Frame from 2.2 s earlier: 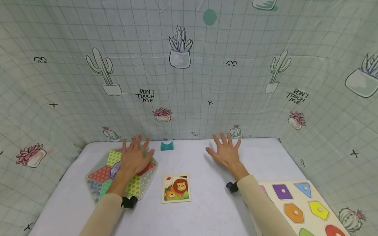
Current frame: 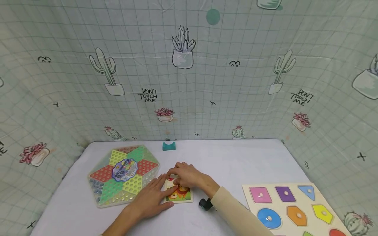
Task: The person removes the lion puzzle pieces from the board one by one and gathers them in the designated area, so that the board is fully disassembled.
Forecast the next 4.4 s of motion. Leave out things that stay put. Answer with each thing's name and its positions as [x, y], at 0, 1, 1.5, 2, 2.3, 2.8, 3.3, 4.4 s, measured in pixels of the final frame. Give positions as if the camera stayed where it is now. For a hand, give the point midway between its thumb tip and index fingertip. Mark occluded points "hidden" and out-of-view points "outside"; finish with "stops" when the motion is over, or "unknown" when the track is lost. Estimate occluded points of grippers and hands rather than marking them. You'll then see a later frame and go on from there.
cream puzzle piece with red logo: [171, 181] [173, 182] [173, 181] [173, 182] [174, 182] [173, 181] [174, 180] [184, 175]
right hand: [172, 179] [174, 180] [176, 178] [176, 179] [175, 178] [174, 179] [174, 178] [184, 171]

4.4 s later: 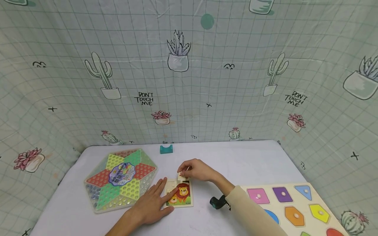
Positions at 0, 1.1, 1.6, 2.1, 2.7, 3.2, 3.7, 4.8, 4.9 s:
cream puzzle piece with red logo: [181, 178] [196, 185] [196, 185] [197, 185] [196, 185] [197, 185] [197, 185] hidden hidden
right hand: [182, 173] [197, 180] [197, 180] [197, 180] [197, 180] [197, 180] [197, 180] [182, 181] [181, 182]

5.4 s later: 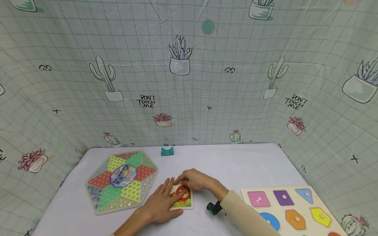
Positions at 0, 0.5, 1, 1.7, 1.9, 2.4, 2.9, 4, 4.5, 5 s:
cream puzzle piece with mane edge: [179, 186] [179, 186] [179, 186] [179, 185] [179, 185] [176, 185] [177, 185] [206, 186] stops
right hand: [180, 182] [180, 183] [179, 183] [180, 182] [180, 182] [178, 182] [180, 181] [207, 181] stops

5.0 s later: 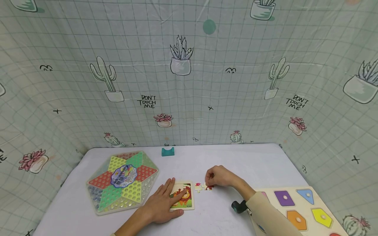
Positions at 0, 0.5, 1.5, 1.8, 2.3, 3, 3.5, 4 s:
right hand: [208, 182] [207, 182] [207, 182] [206, 178] [193, 184] [187, 188] [188, 189] [187, 183]

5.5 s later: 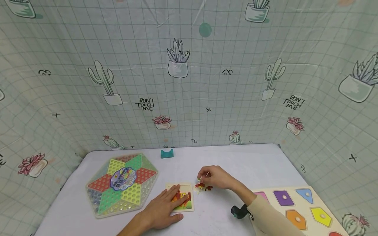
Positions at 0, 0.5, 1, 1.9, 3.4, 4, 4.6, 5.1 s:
puzzle piece with mane and dark green corner: [200, 184] [215, 186] stops
right hand: [201, 178] [215, 181] [216, 182] [215, 183] [215, 183] [211, 179] [183, 186] [175, 192]

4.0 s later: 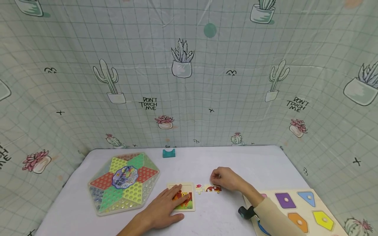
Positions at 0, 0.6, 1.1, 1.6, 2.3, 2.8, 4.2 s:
puzzle piece with leaves and lion cub: hidden [172, 198] [172, 198] [172, 197] [172, 198] [172, 197] [182, 191]
right hand: [212, 180] [185, 186] [176, 192] [175, 193] [176, 194] [176, 193] [186, 185]

